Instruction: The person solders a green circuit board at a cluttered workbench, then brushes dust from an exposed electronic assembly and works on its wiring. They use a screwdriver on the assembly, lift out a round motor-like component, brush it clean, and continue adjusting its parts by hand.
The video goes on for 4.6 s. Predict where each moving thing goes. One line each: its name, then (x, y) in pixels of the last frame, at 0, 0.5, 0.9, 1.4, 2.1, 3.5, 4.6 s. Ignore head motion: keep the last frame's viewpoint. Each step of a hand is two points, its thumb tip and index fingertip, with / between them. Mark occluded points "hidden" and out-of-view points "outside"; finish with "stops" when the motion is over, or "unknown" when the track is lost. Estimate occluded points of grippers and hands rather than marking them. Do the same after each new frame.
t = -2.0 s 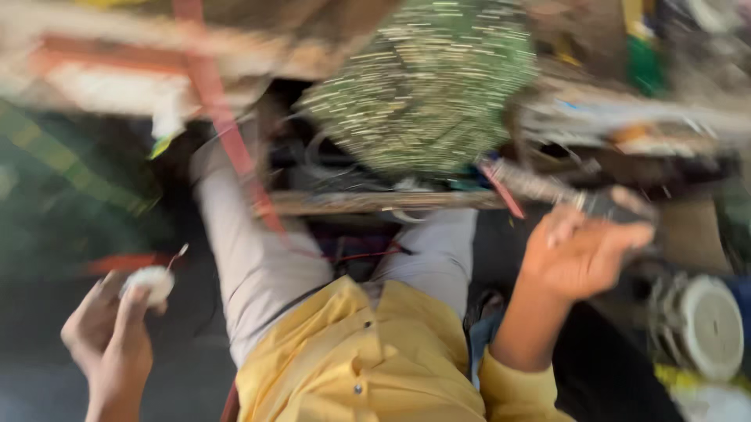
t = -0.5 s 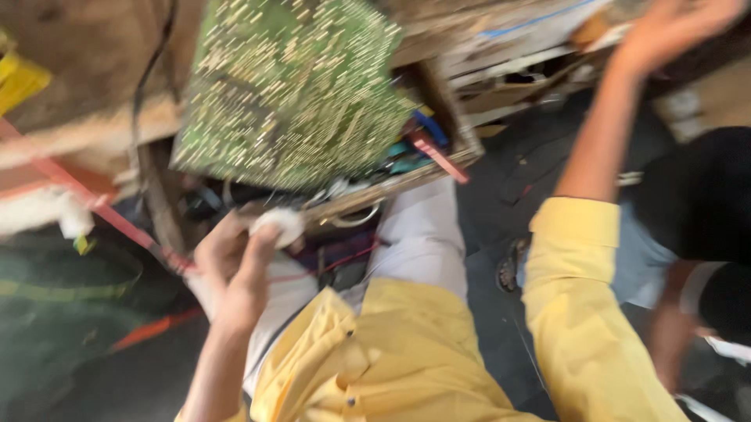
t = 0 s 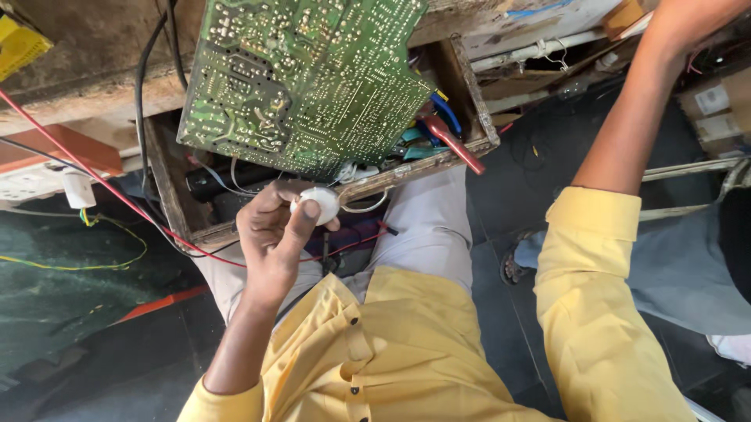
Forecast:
small white solder wire spool: (318, 205) (336, 204) (348, 209) (351, 199) hidden hidden outside
large green and brown circuit board: (303, 73) (303, 73) (303, 73) (303, 73) (303, 73) (305, 75) (321, 20)
left hand: (312, 204)/(315, 210) (330, 204)/(335, 207) (345, 208)/(342, 215) (346, 203)/(346, 200) outside (180, 48)/(175, 5) (234, 104)/(234, 92)

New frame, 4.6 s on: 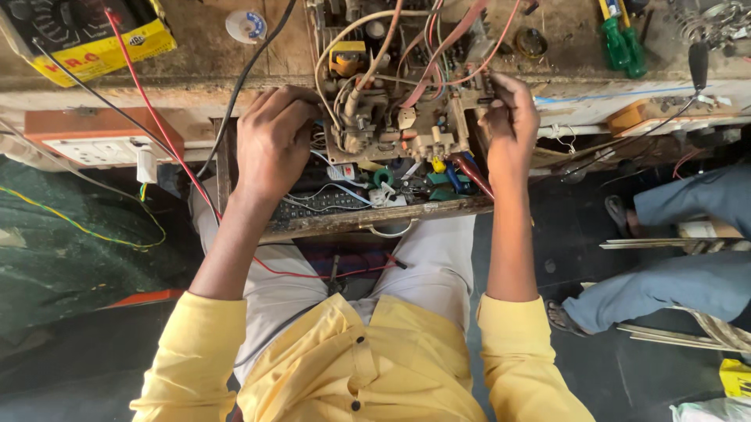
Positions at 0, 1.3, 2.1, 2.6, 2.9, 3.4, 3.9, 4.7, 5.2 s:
red-handled paintbrush: (467, 170) (383, 198) (415, 213) (564, 141) (512, 101) (497, 50) (464, 112) (432, 144) (437, 162)
left hand: (308, 125)/(314, 116) (386, 214)/(380, 182) (418, 243)/(400, 190) (393, 180)/(399, 166) (391, 187)/(400, 168) (386, 153)/(402, 162) (383, 152)/(401, 161) (387, 180)/(382, 156) (391, 177)/(401, 173)
right hand: (495, 100)/(494, 77) (420, 183)/(424, 184) (418, 219)/(417, 190) (536, 134)/(558, 136) (487, 118)/(501, 106) (455, 115)/(470, 103) (418, 118)/(414, 110) (439, 142)/(449, 129) (437, 177)/(454, 155)

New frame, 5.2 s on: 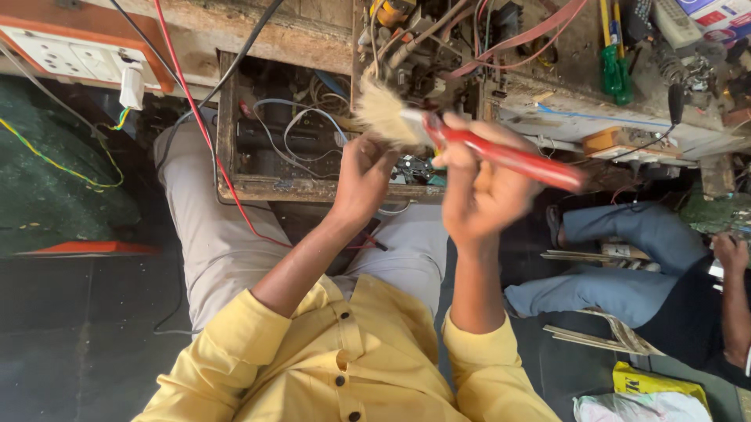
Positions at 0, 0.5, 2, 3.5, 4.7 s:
large green and brown circuit board: (428, 53) (426, 48) (434, 40) (436, 44) (437, 34)
red-handled paintbrush: (464, 141) (483, 151) (499, 92) (486, 179) (476, 166)
left hand: (393, 153)/(403, 152) (391, 147)/(403, 138) (407, 154)/(420, 133) (390, 131)/(398, 95) (394, 121)/(405, 96)
right hand: (470, 153)/(490, 135) (481, 158)/(495, 136) (462, 86)/(465, 79) (466, 150)/(462, 150) (458, 142)/(457, 137)

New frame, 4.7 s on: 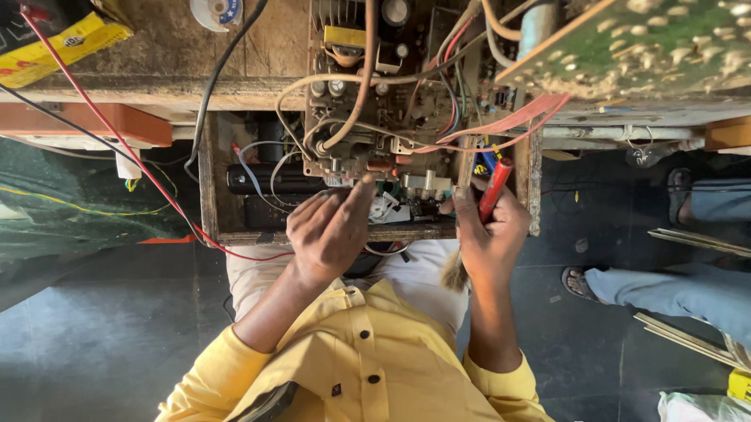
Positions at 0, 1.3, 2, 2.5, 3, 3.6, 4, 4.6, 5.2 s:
large green and brown circuit board: (393, 100) (405, 126) (434, 121) (427, 110) (421, 93) (401, 88) (412, 102) stops
red-handled paintbrush: (481, 217) (474, 217) (443, 223) (449, 234) (439, 116) (433, 116) (446, 133) (426, 109) (431, 107)
left hand: (365, 186)/(365, 171) (382, 193)/(405, 156) (352, 193)/(384, 160) (379, 169)/(378, 124) (378, 172)/(369, 124) (375, 174)/(361, 129) (377, 169)/(368, 125) (369, 187)/(367, 169) (372, 189)/(370, 169)
right hand: (459, 188)/(463, 177) (454, 195)/(457, 177) (414, 207)/(416, 212) (412, 224)/(404, 219) (406, 137)/(440, 113) (389, 133)/(433, 100) (412, 135)/(440, 144) (402, 122)/(431, 119) (404, 117)/(441, 122)

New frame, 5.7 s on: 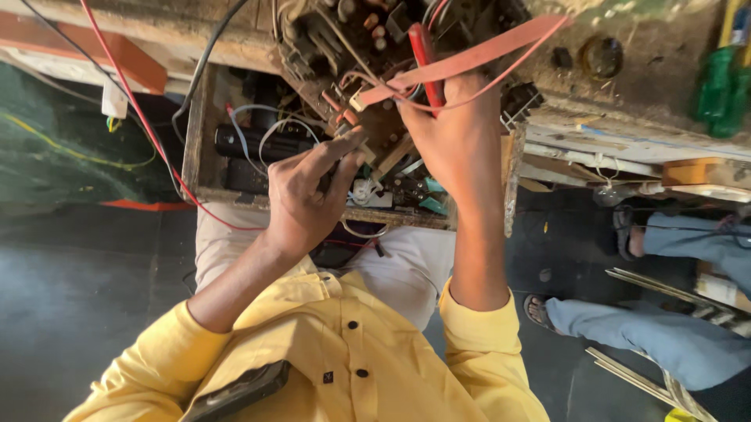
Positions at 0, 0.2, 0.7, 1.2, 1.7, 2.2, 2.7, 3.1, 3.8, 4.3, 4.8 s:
large green and brown circuit board: (393, 73) (394, 64) (401, 54) (407, 62) (413, 57) (419, 81) (402, 109) (414, 94) (416, 98) (419, 90) (413, 88)
red-handled paintbrush: (433, 88) (493, 149) (452, 212) (437, 207) (437, 207) (437, 207) hidden hidden hidden (513, 215) (596, 336)
pink ribbon cable: (469, 59) (469, 59) (470, 48) (474, 47) (471, 46) (460, 40) (422, 80) (609, 177) (610, 164) stops
left hand: (358, 154)/(359, 129) (353, 155)/(365, 115) (395, 114)/(381, 67) (397, 115)/(380, 19) (369, 94)/(367, 39) (376, 106)/(359, 47) (332, 112)/(348, 80) (448, 252)/(484, 217) (432, 218)/(489, 206) (429, 195)/(472, 155) (433, 199)/(496, 179)
right hand: (399, 94)/(422, 87) (451, 135)/(460, 138) (403, 216)/(398, 182) (533, 134)/(541, 117) (498, 47)/(520, 27) (500, 123)/(539, 104) (477, 155)/(508, 142) (477, 154)/(506, 137) (476, 222)/(507, 180) (517, 240)/(537, 221) (550, 355)/(551, 316)

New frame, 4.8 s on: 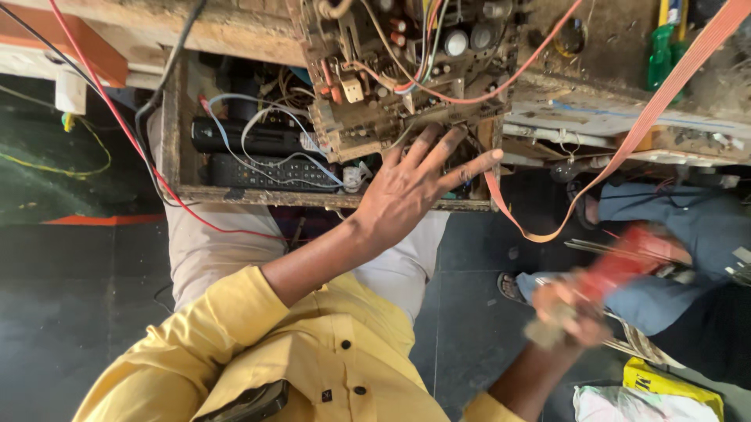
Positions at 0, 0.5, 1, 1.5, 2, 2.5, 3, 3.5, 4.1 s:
large green and brown circuit board: (411, 64) (405, 61) (403, 61) (404, 63) (396, 62) (396, 60) (402, 66) (405, 71) (408, 67)
red-handled paintbrush: (593, 287) (456, 227) (426, 147) (471, 164) (411, 144) (453, 157) (609, 331) (529, 186) (506, 154)
left hand: (433, 176)/(499, 148) (446, 197)/(471, 157) (429, 182)/(436, 164) (427, 190)/(443, 161) (424, 173)/(438, 162) (438, 193)/(449, 171) (429, 187)/(480, 139) (421, 180)/(457, 132) (425, 181)/(469, 132)
right hand: (549, 314)/(545, 278) (420, 198)/(440, 178) (384, 127)/(399, 119) (401, 121)/(410, 108) (387, 115)/(400, 108) (382, 115)/(395, 106) (572, 282)/(582, 270) (509, 181)/(513, 179) (487, 201)/(497, 209)

